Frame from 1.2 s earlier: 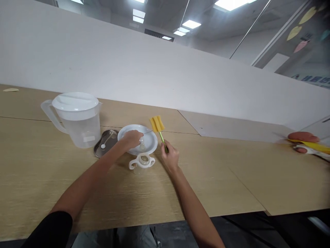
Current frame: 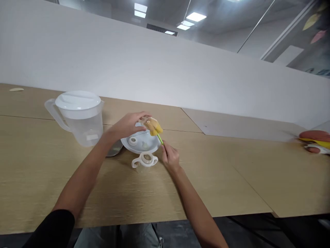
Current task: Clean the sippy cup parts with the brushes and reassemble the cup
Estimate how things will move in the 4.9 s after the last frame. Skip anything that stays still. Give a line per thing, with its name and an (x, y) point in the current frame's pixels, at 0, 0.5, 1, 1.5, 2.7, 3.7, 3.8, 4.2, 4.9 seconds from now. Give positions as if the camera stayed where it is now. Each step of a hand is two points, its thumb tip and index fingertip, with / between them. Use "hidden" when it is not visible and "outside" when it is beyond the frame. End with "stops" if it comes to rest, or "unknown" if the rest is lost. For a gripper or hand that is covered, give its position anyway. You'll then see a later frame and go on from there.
yellow sponge brush with green handle: (157, 133) (164, 131) (162, 130) (160, 130) (166, 132) (161, 131) (162, 131) (162, 137) (161, 133)
white screw ring: (133, 141) (133, 141) (133, 141) (133, 141) (133, 141) (149, 118) (152, 116) (160, 124) (114, 139)
clear dome cap: (148, 123) (117, 134) stops
clear silicone spout: (144, 145) (144, 145) (144, 145) (146, 142) (115, 145) (117, 146) (117, 146) hidden hidden
left hand: (147, 128)/(151, 116) (113, 129)/(117, 128) (117, 135)/(122, 125) (146, 142)/(148, 141) (115, 146)/(118, 143) (148, 119)/(145, 121) (151, 119)/(147, 121) (160, 127)/(159, 120) (114, 141)/(114, 136)
right hand: (163, 147)/(159, 140) (167, 145)/(164, 140) (165, 145)/(163, 141) (165, 145)/(162, 141) (169, 145)/(167, 142) (166, 145)/(163, 140) (166, 145)/(164, 140) (166, 148)/(163, 142) (167, 145)/(165, 143)

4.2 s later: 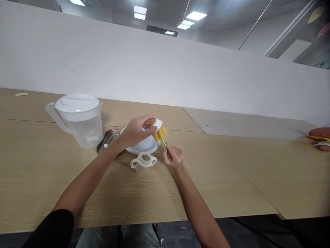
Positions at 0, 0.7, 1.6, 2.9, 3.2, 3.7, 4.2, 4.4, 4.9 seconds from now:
yellow sponge brush with green handle: (161, 137) (161, 133) (160, 133) (177, 128) (151, 132) (154, 139) (154, 138) (153, 135) (169, 137)
clear cup body with white handles: (143, 163) (143, 163) (143, 163) (150, 124) (132, 113) (144, 126) (144, 128) (140, 123) (136, 121)
white screw ring: (156, 125) (113, 140) (115, 147) stops
left hand: (158, 128)/(157, 121) (113, 142)/(114, 137) unknown
right hand: (165, 148)/(162, 143) (166, 145)/(164, 144) (166, 145)/(164, 144) (173, 142)/(169, 137) (159, 146)/(157, 142) (159, 146)/(158, 143) (159, 146)/(158, 143) (160, 146)/(159, 142) (175, 145)/(174, 147)

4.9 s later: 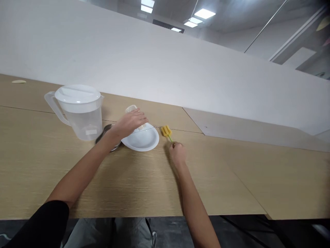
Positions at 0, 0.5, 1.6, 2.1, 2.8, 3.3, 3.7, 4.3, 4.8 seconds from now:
yellow sponge brush with green handle: (168, 136) (164, 132) (164, 136) (164, 134) (165, 130) stops
thin wire straw brush: (147, 129) (147, 129) (147, 129) (147, 129) (139, 128) (138, 130) (139, 129) (185, 122) (183, 123)
clear cup body with white handles: (136, 117) (161, 151) (150, 160) (147, 158) stops
weighted straw with round connector: (108, 134) (108, 134) (108, 134) (107, 136) (106, 138) (106, 138) (115, 128) (146, 118) (145, 117)
left hand: (138, 123)/(146, 122) (169, 163)/(174, 132) (151, 165)/(153, 152) (114, 129)/(115, 130) (112, 135)/(112, 136) (114, 136)/(115, 135) (114, 125)/(116, 126) (144, 118)/(145, 123) (145, 118)/(143, 123)
right hand: (173, 144)/(172, 146) (164, 147)/(167, 148) (166, 142)/(165, 142) (155, 124)/(157, 128) (141, 120)/(140, 121) (137, 124)/(134, 125) (141, 122)/(136, 123) (215, 118)/(184, 131) (207, 121)/(179, 134)

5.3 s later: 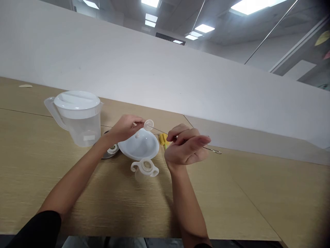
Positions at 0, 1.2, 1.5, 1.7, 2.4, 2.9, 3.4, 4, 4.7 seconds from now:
thin wire straw brush: (181, 139) (186, 141) (176, 136) (168, 130) (163, 127) (154, 129) (180, 127) (179, 122) (150, 139)
weighted straw with round connector: (146, 126) (147, 126) (150, 131) (151, 134) (148, 131) (147, 129) (155, 128) (142, 135) (142, 138)
left hand: (144, 124)/(145, 130) (147, 124)/(150, 129) (151, 130)/(153, 135) (152, 134)/(152, 140) (148, 132)/(149, 137) (150, 131)/(148, 136) (154, 131)/(156, 133) (140, 134)/(141, 135) (139, 139)/(142, 142)
right hand: (207, 136)/(178, 147) (211, 137)/(180, 149) (192, 132)/(170, 144) (172, 121)/(159, 135) (173, 116)/(161, 128) (156, 117)/(152, 131) (215, 113)/(190, 132) (205, 109)/(187, 124) (157, 134)/(154, 138)

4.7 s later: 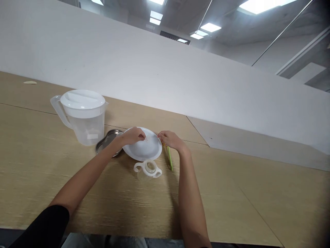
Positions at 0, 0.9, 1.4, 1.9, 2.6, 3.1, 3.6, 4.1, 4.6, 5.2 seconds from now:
thin wire straw brush: (154, 139) (149, 143) (144, 149) stops
white screw ring: hidden hidden (116, 150) (146, 141) (159, 137) (166, 150) (163, 153) (154, 157) (149, 166) (147, 167)
clear silicone spout: hidden (163, 153) (154, 145) (145, 137) (155, 132) (163, 144) (162, 148) (154, 152) (150, 160) hidden
weighted straw with round connector: (145, 138) (152, 163) (151, 165) (150, 166) (150, 166) (150, 166) (150, 166) (150, 166) hidden hidden
left hand: (142, 139)/(145, 142) (155, 155)/(158, 157) (117, 147)/(120, 145) (146, 137)/(147, 141) (154, 131)/(156, 126) (148, 174)/(144, 151) (146, 174)/(145, 156) (146, 175)/(144, 156) (145, 175)/(144, 160) (145, 175)/(145, 155)
right hand: (161, 135)/(157, 139) (156, 156)/(151, 145) (151, 163)/(144, 153) (138, 146)/(140, 140) (154, 139)/(147, 127) (156, 142)/(158, 147) (159, 148)/(157, 150) (157, 151)/(153, 148) (156, 162)/(150, 159) (148, 154)/(147, 157)

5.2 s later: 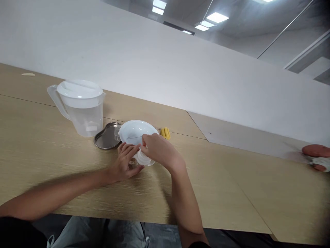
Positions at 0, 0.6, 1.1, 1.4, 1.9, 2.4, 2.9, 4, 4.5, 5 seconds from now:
clear dome cap: (117, 132) (117, 132) (117, 132) (117, 132) (117, 132) (117, 132) (116, 134) (144, 145) (149, 150) (146, 152)
left hand: (142, 166)/(142, 146) (143, 166)/(143, 147) (143, 166)/(142, 149) (143, 166)/(142, 147) (142, 165)/(140, 144) (141, 163)/(136, 139) (116, 136)/(120, 129) (135, 158)/(131, 137) (140, 166)/(141, 148) (140, 167)/(142, 151)
right hand: (145, 145)/(144, 148) (143, 145)/(145, 145) (141, 146)/(148, 141) (145, 157)/(139, 145) (143, 155)/(141, 143) (142, 156)/(144, 144) (142, 150)/(146, 139) (146, 151)/(137, 136) (151, 161)/(144, 148) (148, 162)/(143, 149)

